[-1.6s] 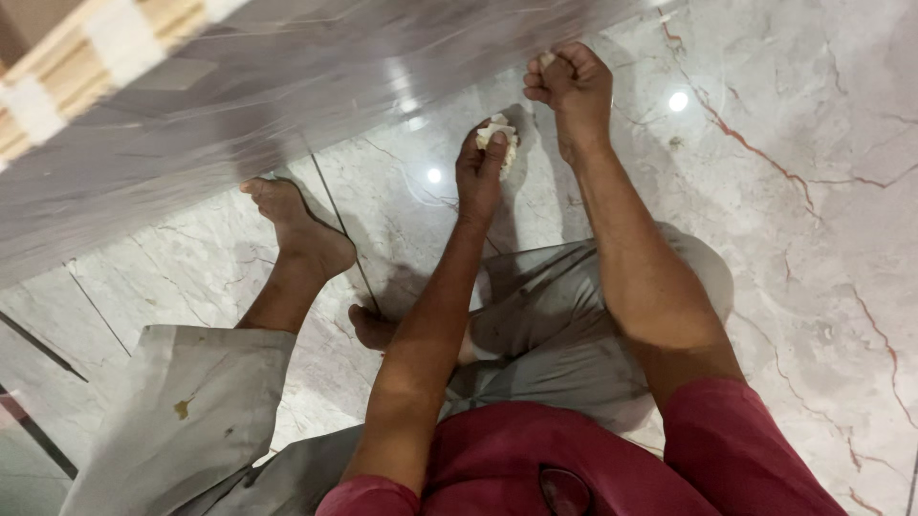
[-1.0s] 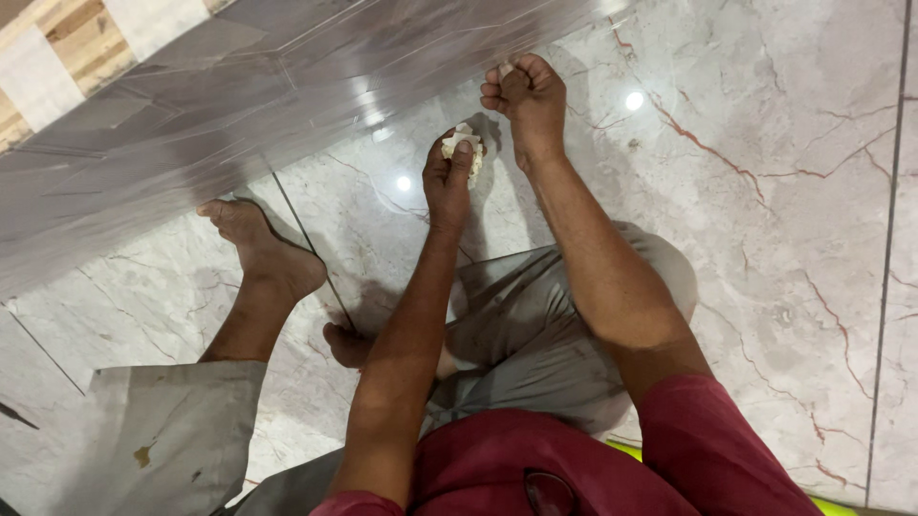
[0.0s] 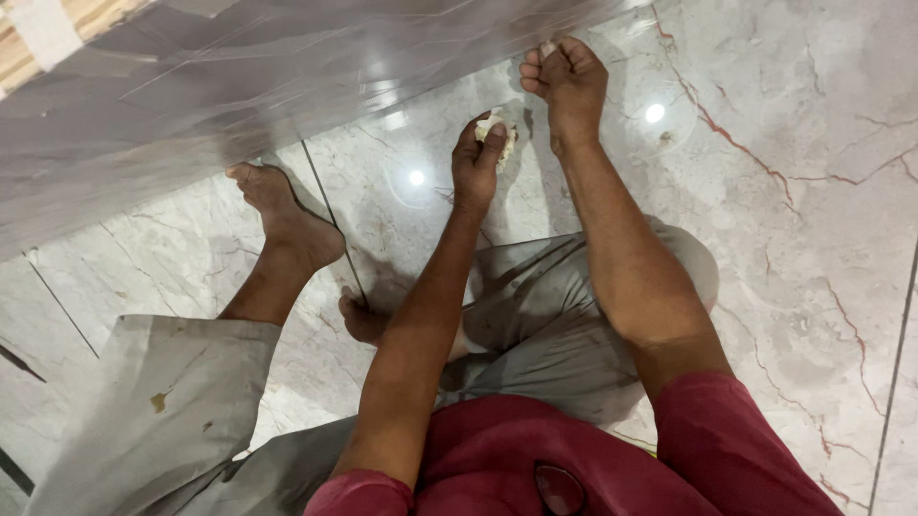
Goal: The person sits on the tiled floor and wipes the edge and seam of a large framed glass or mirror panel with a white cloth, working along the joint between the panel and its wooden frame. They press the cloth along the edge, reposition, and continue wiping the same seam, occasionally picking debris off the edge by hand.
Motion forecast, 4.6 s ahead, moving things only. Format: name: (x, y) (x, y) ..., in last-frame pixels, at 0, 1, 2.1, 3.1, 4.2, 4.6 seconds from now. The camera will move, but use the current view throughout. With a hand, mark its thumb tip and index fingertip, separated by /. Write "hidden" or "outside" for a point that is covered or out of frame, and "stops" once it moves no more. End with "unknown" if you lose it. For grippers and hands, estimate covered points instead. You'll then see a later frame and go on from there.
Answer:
small white scrap: (546, 49) (556, 47) hidden (573, 52) (584, 80) (587, 64)
right hand: (547, 38)/(538, 32) (555, 49)/(552, 49) (553, 49)/(553, 58) (577, 55)/(583, 33) (627, 61)/(608, 74) (571, 64)/(573, 58)

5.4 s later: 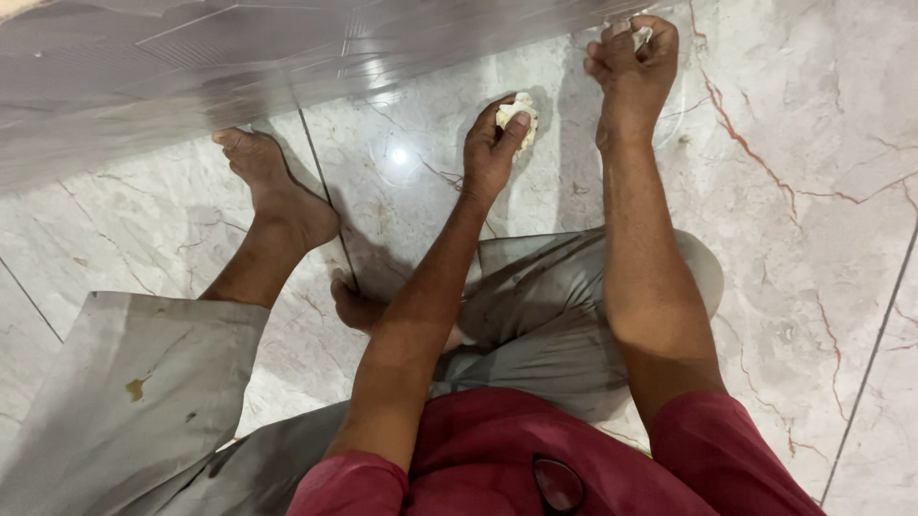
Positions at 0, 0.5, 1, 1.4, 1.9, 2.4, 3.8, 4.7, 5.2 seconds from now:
small white scrap: (640, 37) (645, 29) (644, 34) (625, 18) (647, 29) (668, 41) (664, 14) stops
right hand: (622, 26)/(629, 24) (627, 21)/(630, 21) (625, 14)/(636, 12) (628, 13)/(626, 14) (622, 18)/(617, 31) (650, 14)/(660, 16) (669, 1)/(663, 2) (670, 8)/(657, 26) (664, 7)/(667, 5)

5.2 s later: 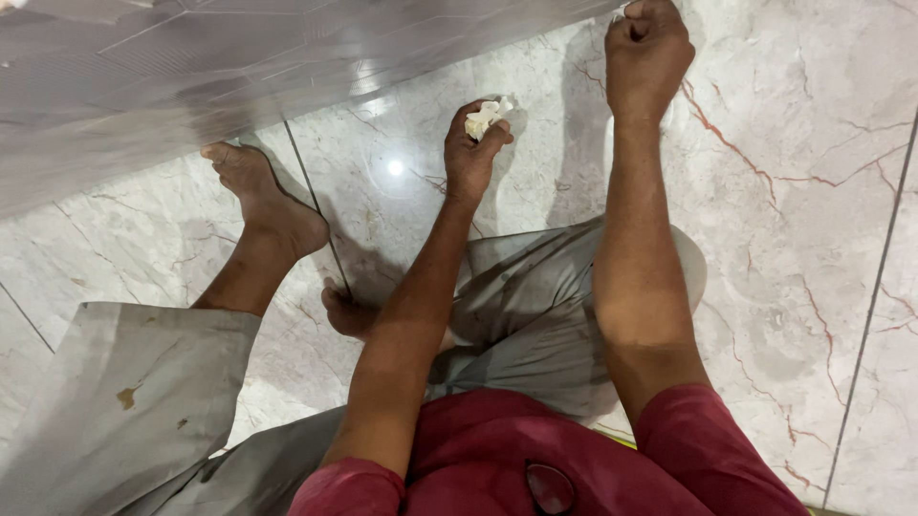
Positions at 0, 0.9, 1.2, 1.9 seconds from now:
right hand: (627, 7)/(630, 5) (627, 14)/(626, 31) (646, 11)/outside (592, 16)/(612, 3)

